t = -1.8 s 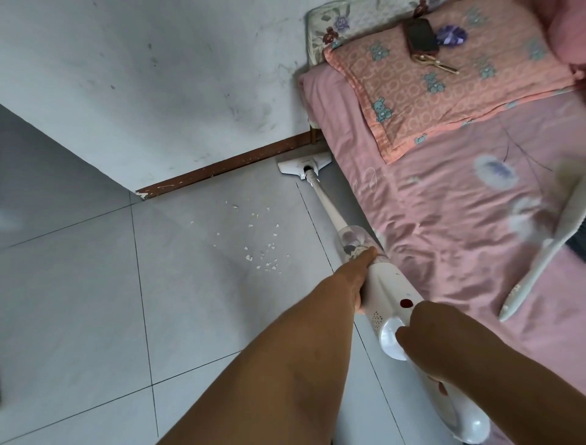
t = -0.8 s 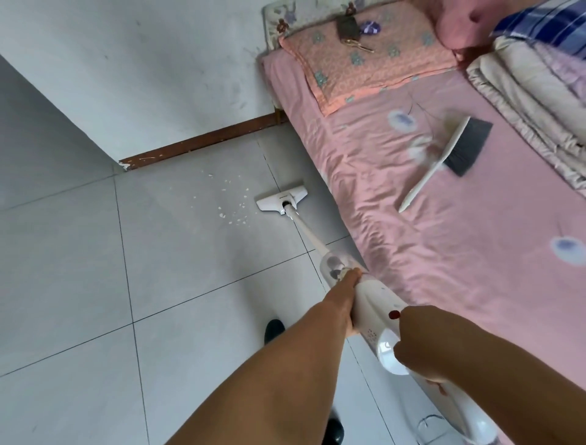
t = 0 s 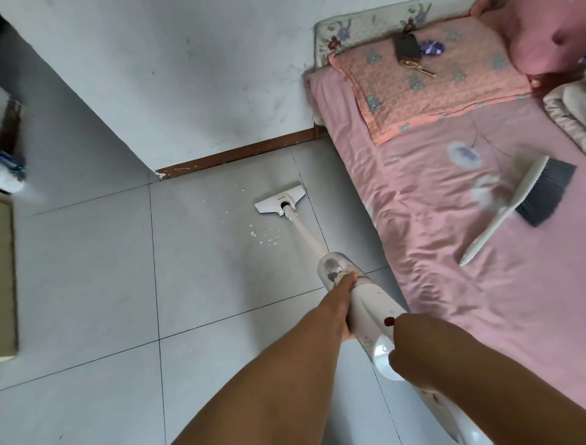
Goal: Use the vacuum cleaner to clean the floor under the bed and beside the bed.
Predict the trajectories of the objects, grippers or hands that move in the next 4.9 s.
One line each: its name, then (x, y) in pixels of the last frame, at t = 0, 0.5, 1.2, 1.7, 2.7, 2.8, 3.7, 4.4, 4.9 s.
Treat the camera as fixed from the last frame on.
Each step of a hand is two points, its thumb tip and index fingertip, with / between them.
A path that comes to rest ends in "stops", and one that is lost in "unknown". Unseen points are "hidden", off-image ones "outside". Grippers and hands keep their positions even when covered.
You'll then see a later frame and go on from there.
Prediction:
white stick vacuum cleaner: (358, 287) (328, 241) (330, 239) (401, 363) outside outside (303, 329) (279, 289) (269, 273)
left hand: (363, 274)/(366, 293) (333, 231)/(337, 250) (335, 230)/(334, 250) (407, 340)/(398, 360) outside (388, 437)/outside (313, 310)/(316, 331) (291, 274)/(293, 294) (280, 258)/(282, 279)
right hand: (390, 341)/(392, 340) (352, 275)/(358, 275) (364, 279)/(364, 277) (437, 444)/outside outside outside (343, 414)/(339, 412) (305, 351)/(304, 349) (287, 325)/(291, 315)

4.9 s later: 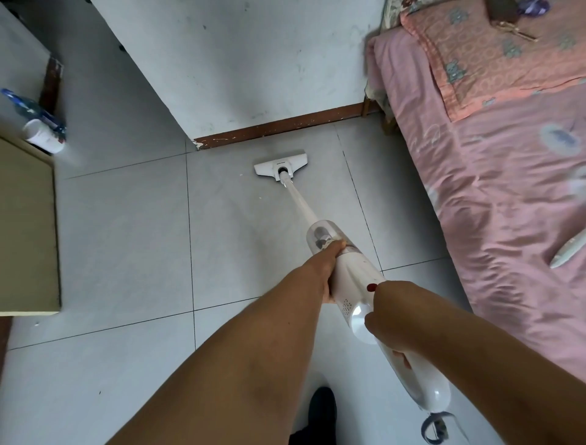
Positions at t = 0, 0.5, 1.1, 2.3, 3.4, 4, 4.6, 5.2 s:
white stick vacuum cleaner: (345, 257) (355, 280) (362, 397) (256, 267) (267, 198) (272, 182) (295, 225) (375, 443)
left hand: (353, 241)/(350, 264) (361, 262)/(357, 285) (368, 357)/(369, 376) (274, 253)/(272, 276) (285, 194)/(281, 217) (288, 179)/(285, 200) (312, 218)/(310, 240) (383, 401)/(379, 421)
right hand: (380, 319)/(379, 307) (405, 357)/(399, 344) outside (267, 322)/(256, 318) (276, 233)/(272, 231) (283, 209)/(279, 207) (315, 270)/(310, 264) outside

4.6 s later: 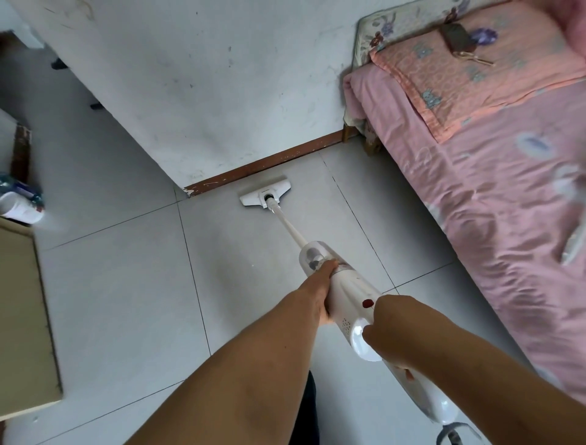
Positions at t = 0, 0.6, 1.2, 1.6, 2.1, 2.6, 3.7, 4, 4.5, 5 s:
white stick vacuum cleaner: (339, 274) outside outside outside (421, 364) (475, 311) (435, 174) (435, 179) (442, 169) (445, 166)
left hand: (346, 261)/(346, 282) (469, 442)/outside outside (394, 409)/(394, 430) (418, 337)/(415, 357) (465, 293)/(456, 316) (430, 176)/(432, 192) (431, 179)/(431, 196) (437, 170)/(440, 189) (441, 164)/(445, 183)
right hand: (381, 323)/(383, 321) outside outside outside outside (549, 389)/(568, 397) (470, 192)/(479, 181) (469, 202)/(481, 198) (476, 185)/(490, 169) (471, 180)/(491, 173)

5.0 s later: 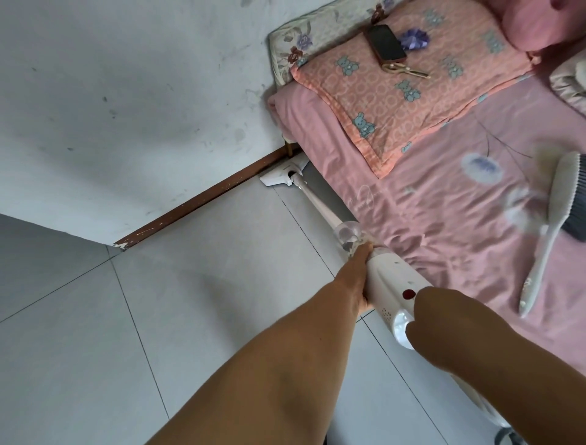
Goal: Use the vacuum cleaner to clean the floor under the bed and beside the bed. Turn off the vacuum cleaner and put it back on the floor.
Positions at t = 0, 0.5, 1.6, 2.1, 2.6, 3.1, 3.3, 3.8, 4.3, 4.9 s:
white stick vacuum cleaner: (377, 261) (378, 285) outside outside outside hidden hidden hidden hidden hidden
left hand: (376, 241)/(385, 259) (377, 266)/(382, 286) outside outside outside outside outside unknown
right hand: (404, 307)/(423, 316) (401, 340)/(397, 331) outside outside unknown

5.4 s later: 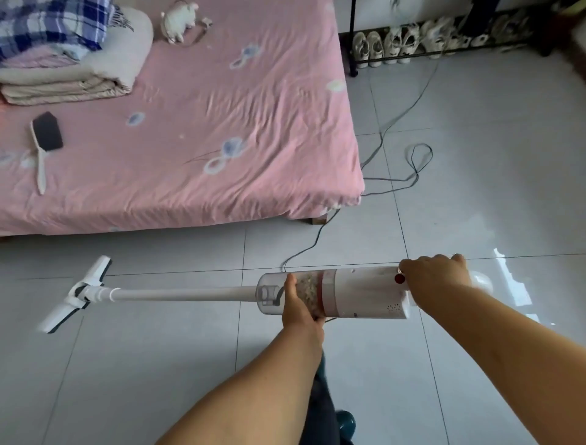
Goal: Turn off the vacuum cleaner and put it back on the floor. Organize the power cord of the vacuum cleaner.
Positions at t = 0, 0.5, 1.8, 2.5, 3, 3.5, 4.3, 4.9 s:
white stick vacuum cleaner: (311, 293) (408, 227) outside outside outside (486, 29) (464, 64) (464, 64)
left hand: (297, 269)/(308, 283) (387, 212)/(396, 226) outside outside outside (479, 26)/(478, 36) (465, 62)/(465, 66) (444, 80)/(432, 81)
right hand: (422, 281)/(403, 269) (511, 200)/(488, 197) outside outside outside (533, 16)/(520, 14) (498, 57)/(491, 57) (484, 63)/(477, 58)

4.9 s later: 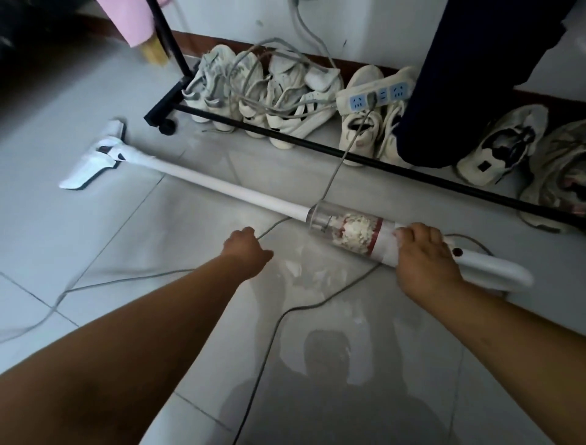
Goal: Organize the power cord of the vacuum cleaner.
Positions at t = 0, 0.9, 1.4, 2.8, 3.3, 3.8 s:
gray power cord: (286, 312) (283, 337) (324, 258) (298, 249) (317, 253) (319, 201)
left hand: (273, 250)/(250, 234) (280, 349)/(268, 333) (330, 248)/(318, 254) (281, 256)/(242, 245) (306, 291)/(288, 238) (302, 171)/(302, 186)
right hand: (405, 262)/(399, 231) (294, 328)/(295, 325) (311, 254)/(309, 232) (348, 256)/(359, 255) (363, 255)/(369, 264) (381, 206)/(376, 213)

